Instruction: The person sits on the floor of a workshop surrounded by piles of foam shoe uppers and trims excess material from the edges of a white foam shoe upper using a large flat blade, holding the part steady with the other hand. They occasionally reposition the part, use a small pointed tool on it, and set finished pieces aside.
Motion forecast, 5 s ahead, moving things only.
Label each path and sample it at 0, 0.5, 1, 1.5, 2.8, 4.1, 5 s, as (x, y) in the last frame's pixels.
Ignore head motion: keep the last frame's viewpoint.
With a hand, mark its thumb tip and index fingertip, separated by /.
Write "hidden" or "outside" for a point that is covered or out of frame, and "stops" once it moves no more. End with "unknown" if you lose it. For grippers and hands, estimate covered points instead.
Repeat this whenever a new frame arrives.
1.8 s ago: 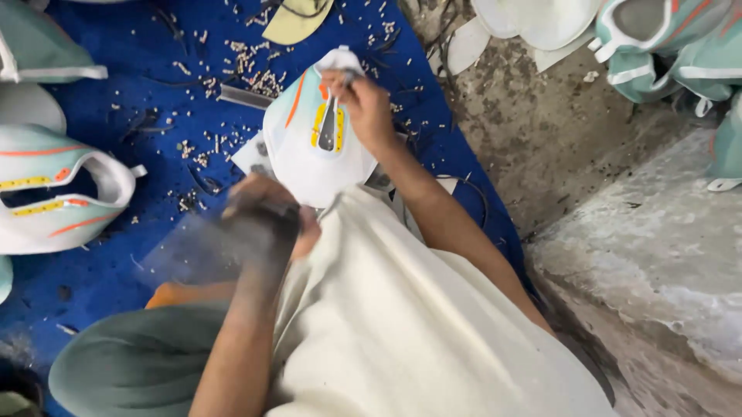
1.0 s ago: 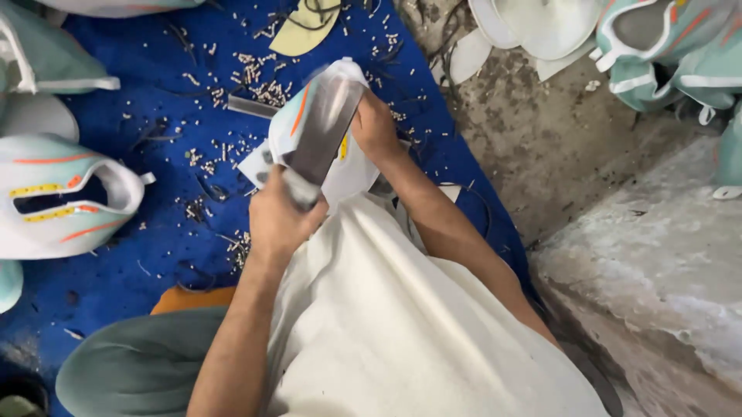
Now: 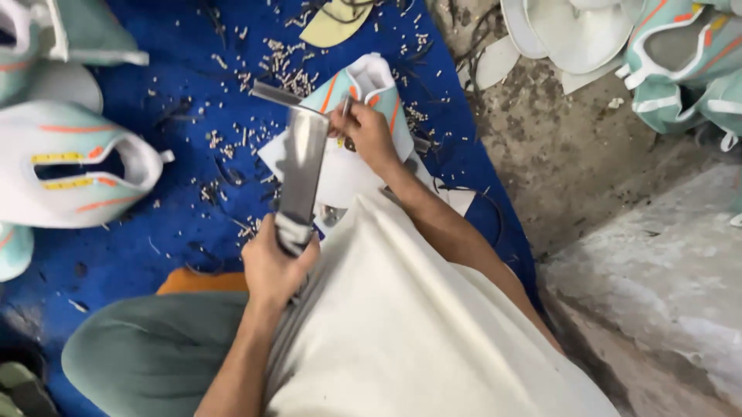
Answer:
flat metal bar with wrapped handle: (301, 174) (311, 158) (320, 146) (328, 138) (272, 209) (278, 272) (278, 272)
small metal hole punch: (345, 110) hidden hidden hidden (404, 79) hidden (422, 186)
white and mint shoe upper: hidden hidden hidden hidden hidden (530, 5) (338, 184)
left hand: (315, 231)/(290, 226) (316, 217)/(290, 213) (318, 209)/(289, 198) (323, 198)/(297, 187) (281, 266)/(244, 261) (205, 185)/(193, 167) (294, 206)/(291, 171)
right hand: (335, 117)/(334, 116) (337, 116)/(332, 110) (335, 111)/(333, 104) (340, 99)/(335, 92) (390, 80)/(380, 81) (525, 82)/(538, 61) (399, 193)/(389, 171)

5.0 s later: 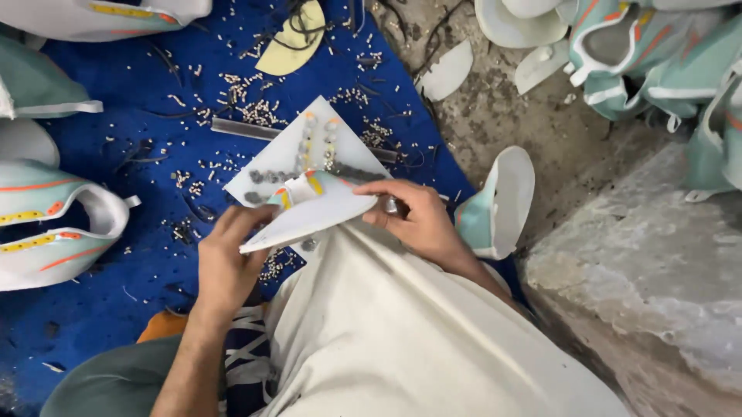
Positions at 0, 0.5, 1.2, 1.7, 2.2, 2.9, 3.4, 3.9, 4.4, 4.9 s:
flat metal bar with wrapped handle: (246, 336) (246, 336) (243, 287) (218, 260) (302, 209) (297, 200) (260, 249) (236, 267) (163, 337) (191, 237)
small metal hole punch: (392, 205) (368, 172) (341, 134) (318, 140) hidden hidden (326, 137) (323, 121) (327, 97) (338, 86)
white and mint shoe upper: (311, 211) (325, 100) (314, 162) (310, 152) (317, 146) (315, 147) (310, 159) (304, 157) (306, 149) (310, 152)
left hand: (269, 236)/(263, 204) (286, 128)/(289, 100) (272, 296)/(248, 260) (256, 304)/(198, 258) (305, 262)/(274, 234) (259, 253)/(249, 241) (299, 247)/(263, 225) (294, 243)/(257, 231) (293, 245)/(255, 236) (288, 246)/(249, 227)
right hand: (370, 214)/(359, 193) (371, 107)/(356, 86) (332, 149)/(330, 142) (317, 153)/(311, 148) (319, 164)/(311, 157) (316, 152)/(312, 145) (320, 137)/(317, 134) (314, 124)/(312, 123) (318, 105)/(317, 106) (328, 90)/(327, 94)

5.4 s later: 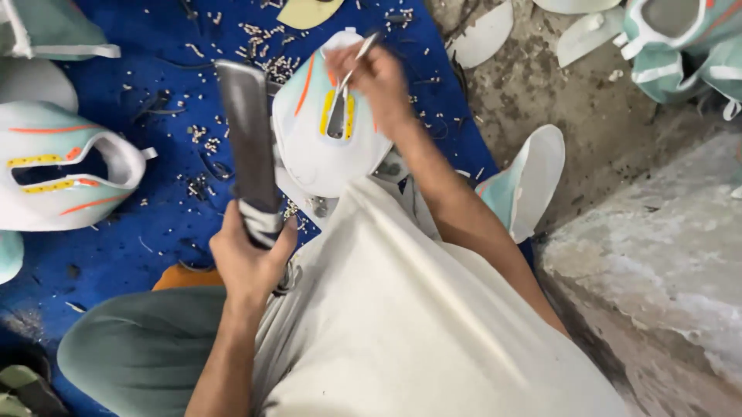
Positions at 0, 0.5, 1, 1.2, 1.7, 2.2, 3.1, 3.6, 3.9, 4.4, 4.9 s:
flat metal bar with wrapped handle: (252, 156) (214, 261) (186, 307) (279, 161) (278, 145) (289, 146) (174, 329) (258, 259) (258, 274) stops
small metal hole punch: (359, 56) (310, 107) (322, 79) (328, 80) (333, 66) (330, 67) (327, 39) (423, 88) (503, 149) (519, 165) (393, 132)
white and mint shoe upper: (524, 185) (524, 185) (524, 185) (524, 185) (524, 185) (524, 185) (524, 185) (524, 185) (524, 185) (503, 155) (281, 168)
left hand: (293, 218)/(264, 206) (296, 240)/(257, 221) (294, 223)/(254, 219) (300, 211)/(269, 205) (300, 204)/(271, 196) (303, 201)/(274, 190) (298, 221)/(261, 200) (269, 294)/(226, 277) (274, 151)/(239, 125) (232, 131)/(228, 117) (243, 166)/(239, 153)
right hand: (350, 59)/(346, 59) (310, 112)/(300, 106) (307, 84)/(303, 85) (316, 85)/(318, 82) (323, 68)/(316, 69) (318, 69)/(317, 64) (314, 45)/(314, 43) (430, 77)/(418, 77) (494, 144)/(500, 127) (498, 160)/(512, 149) (355, 163)/(366, 117)

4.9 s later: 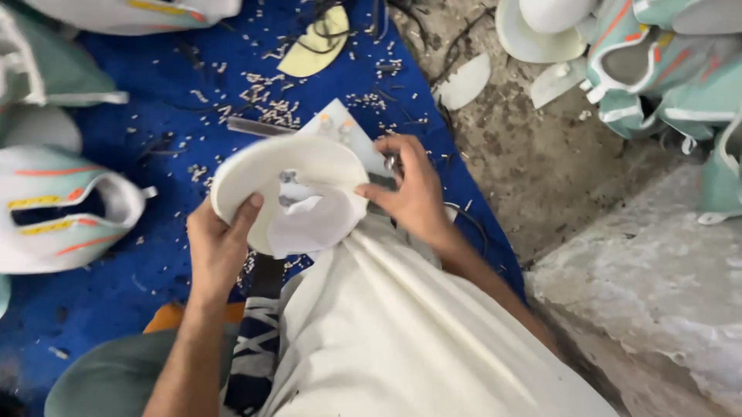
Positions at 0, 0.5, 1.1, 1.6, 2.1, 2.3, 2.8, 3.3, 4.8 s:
flat metal bar with wrapped handle: (262, 301) (262, 301) (262, 301) (263, 283) (231, 237) (165, 327) (250, 215) (301, 191) (225, 298)
small metal hole punch: (393, 164) hidden hidden (352, 135) (331, 146) (332, 160) (340, 122) hidden (347, 103)
white and mint shoe upper: (292, 195) (333, 150) (338, 159) (322, 159) (327, 155) stops
left hand: (258, 193)/(254, 181) (290, 156)/(308, 142) (313, 258)/(315, 222) (275, 314)/(236, 270) (266, 291)/(214, 248) (279, 307)/(210, 275) (292, 269)/(260, 252) (311, 248)/(281, 222) (313, 236)/(281, 226)
right hand: (358, 192)/(369, 152) (378, 147)/(365, 118) (379, 194)/(368, 178) (343, 143)/(340, 139) (333, 156)/(328, 155) (327, 166)/(317, 157) (344, 119)/(339, 121) (331, 148)/(326, 143) (335, 107)/(332, 105)

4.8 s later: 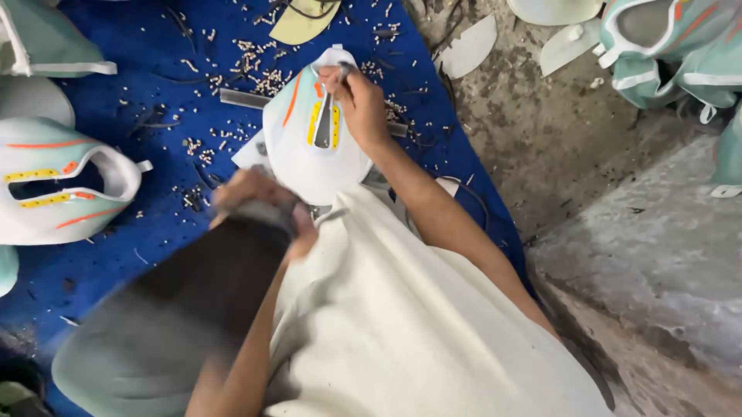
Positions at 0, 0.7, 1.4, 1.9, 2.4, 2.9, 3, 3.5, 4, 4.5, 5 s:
flat metal bar with wrapped handle: (203, 284) (186, 304) (82, 369) (184, 159) (257, 160) (259, 157) (238, 166) (234, 157) (245, 156) (271, 138) (268, 253)
small metal hole punch: (343, 74) (342, 79) (311, 92) (317, 83) (323, 81) (329, 78) (330, 77) (331, 65) (323, 66) (343, 88) (360, 109)
left hand: (307, 217)/(272, 206) (302, 213)/(249, 185) (237, 313)/(161, 283) (282, 237)/(244, 223) (296, 214)/(265, 202) (294, 213)/(267, 207) (294, 218)/(265, 204) (292, 212)/(263, 196) (297, 207)/(265, 193) (292, 204)/(256, 186) (271, 238)/(238, 227)
right hand: (331, 79)/(328, 77) (334, 79)/(332, 81) (301, 104)/(298, 108) (309, 101)/(307, 105) (310, 101)/(312, 107) (303, 105)/(302, 101) (315, 84)/(313, 88) (317, 73)/(313, 71) (312, 74)/(311, 69) (306, 83)/(302, 75) (356, 106)/(348, 111)

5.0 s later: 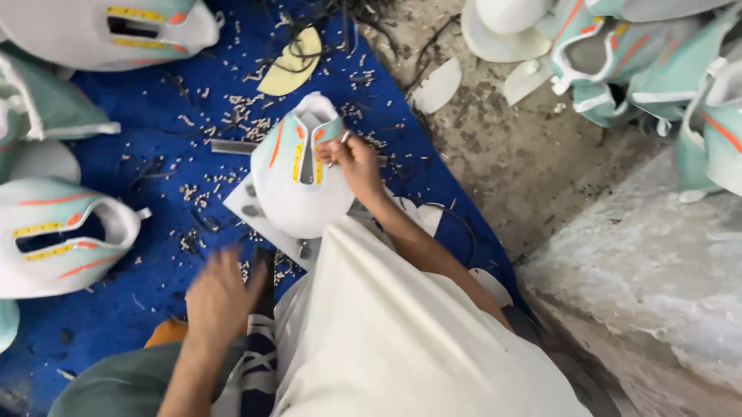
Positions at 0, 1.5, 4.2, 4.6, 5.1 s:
small metal hole punch: (341, 144) hidden hidden (581, 187) (494, 109)
nested stack of shoe uppers: hidden hidden hidden (569, 106) (546, 115)
left hand: (265, 271)/(233, 263) (246, 223)/(241, 213) (260, 255)/(258, 244) (278, 263)/(277, 249) (283, 264)/(280, 252)
right hand: (336, 142)/(330, 146) outside unknown

